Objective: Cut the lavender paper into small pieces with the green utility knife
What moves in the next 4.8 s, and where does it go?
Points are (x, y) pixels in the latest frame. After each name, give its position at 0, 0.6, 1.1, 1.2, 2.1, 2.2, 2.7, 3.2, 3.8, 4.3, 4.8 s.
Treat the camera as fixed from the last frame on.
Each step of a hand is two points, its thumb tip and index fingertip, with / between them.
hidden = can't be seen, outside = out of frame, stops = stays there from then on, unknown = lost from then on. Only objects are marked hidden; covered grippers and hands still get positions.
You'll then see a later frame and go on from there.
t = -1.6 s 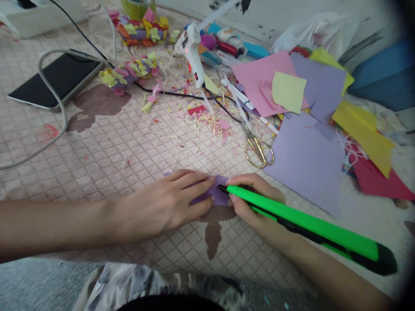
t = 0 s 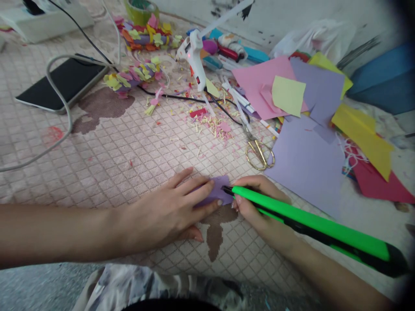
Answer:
green utility knife: (310, 225) (307, 230) (314, 219) (310, 218) (310, 221) (306, 222) (303, 222) (302, 222) stops
left hand: (205, 236)/(220, 203) (205, 239)/(220, 204) (207, 238)/(215, 204) (207, 243)/(218, 206) (207, 230)/(220, 222) (210, 237)/(223, 222) (213, 250)/(228, 219) (213, 249)/(229, 219) (215, 251)/(230, 219) (216, 254)/(230, 219) (213, 255)/(230, 220)
right hand: (237, 193)/(234, 189) (233, 195)/(230, 189) (243, 186)/(242, 181) (242, 185)/(240, 180) (243, 192)/(241, 185) (242, 193)/(238, 186) (239, 192)/(232, 187) (238, 192)/(232, 188) (238, 194)/(232, 190) (239, 193)/(233, 188) (236, 193)/(229, 189)

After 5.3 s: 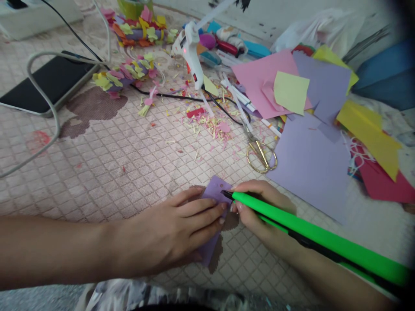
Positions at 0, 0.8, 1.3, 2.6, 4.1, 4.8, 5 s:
green utility knife: (314, 235) (311, 236) (314, 233) (318, 232) (329, 224) (328, 225) (324, 227)
small lavender paper strip: (217, 202) (216, 202) (208, 232) (219, 228) (220, 219) (224, 219) (225, 221)
left hand: (212, 257)/(228, 225) (211, 256)/(228, 226) (200, 237)/(222, 228) (217, 252)/(230, 220) (211, 256)/(223, 225) (199, 257)/(227, 221) (200, 257)/(227, 216)
right hand: (239, 200)/(234, 195) (239, 200)/(233, 196) (239, 199)/(235, 195) (241, 196)/(237, 193) (254, 191)/(255, 182) (254, 193)/(254, 184) (246, 196)/(245, 189)

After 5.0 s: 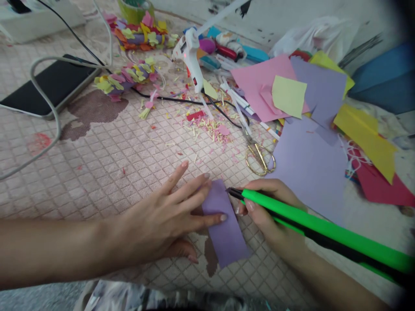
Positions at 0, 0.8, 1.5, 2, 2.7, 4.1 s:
green utility knife: (320, 229) (302, 230) (302, 233) (307, 235) stops
left hand: (199, 260)/(226, 218) (201, 256)/(224, 214) (200, 255)/(224, 214) (199, 256)/(221, 214) (202, 254)/(224, 213) (198, 248)/(218, 215)
right hand: (244, 199)/(244, 191) (230, 201)/(224, 196) (229, 201)/(223, 197) (234, 202)/(229, 196) (229, 200)/(222, 197) (229, 202)/(224, 196)

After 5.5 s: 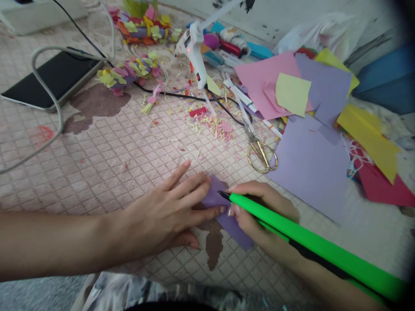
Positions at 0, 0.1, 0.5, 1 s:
green utility knife: (310, 242) (308, 239) (306, 236) (313, 234)

